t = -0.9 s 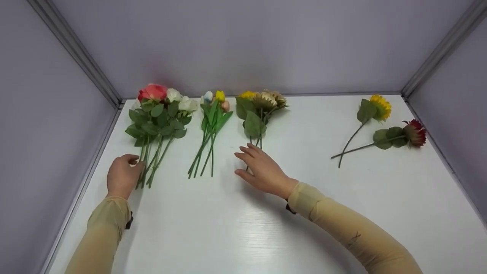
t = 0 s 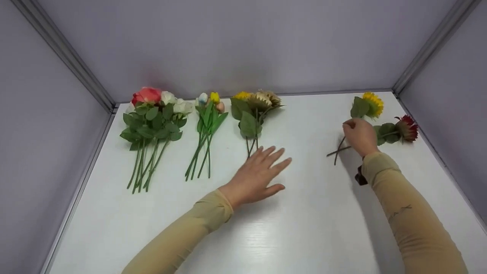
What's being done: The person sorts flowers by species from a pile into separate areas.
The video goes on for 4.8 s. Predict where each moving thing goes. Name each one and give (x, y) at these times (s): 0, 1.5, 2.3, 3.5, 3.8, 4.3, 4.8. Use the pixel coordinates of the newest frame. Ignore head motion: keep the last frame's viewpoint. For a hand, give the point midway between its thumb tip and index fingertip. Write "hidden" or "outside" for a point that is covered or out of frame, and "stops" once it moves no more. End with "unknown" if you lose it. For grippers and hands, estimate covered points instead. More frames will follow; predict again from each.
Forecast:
yellow sunflower: (358, 119) (352, 105) (304, 115) (288, 125) (284, 126) (276, 127) (276, 129)
left hand: (287, 171) (311, 177) (286, 171) (275, 178) (263, 170) (255, 165) (258, 161)
right hand: (343, 124) (339, 121) (296, 137) (282, 146) (282, 144) (293, 145) (306, 143)

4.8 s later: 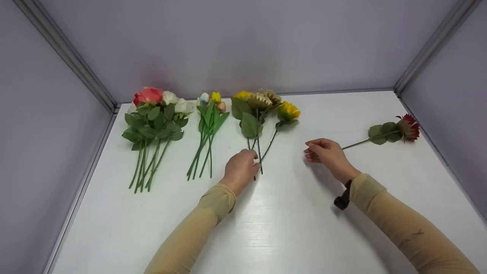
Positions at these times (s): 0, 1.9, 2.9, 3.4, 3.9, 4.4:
dark red sunflower: (384, 135) (383, 134) (324, 111) (291, 122) (289, 124) (289, 120)
right hand: (308, 143) (380, 137) (321, 118) (290, 131) (288, 135) (287, 129)

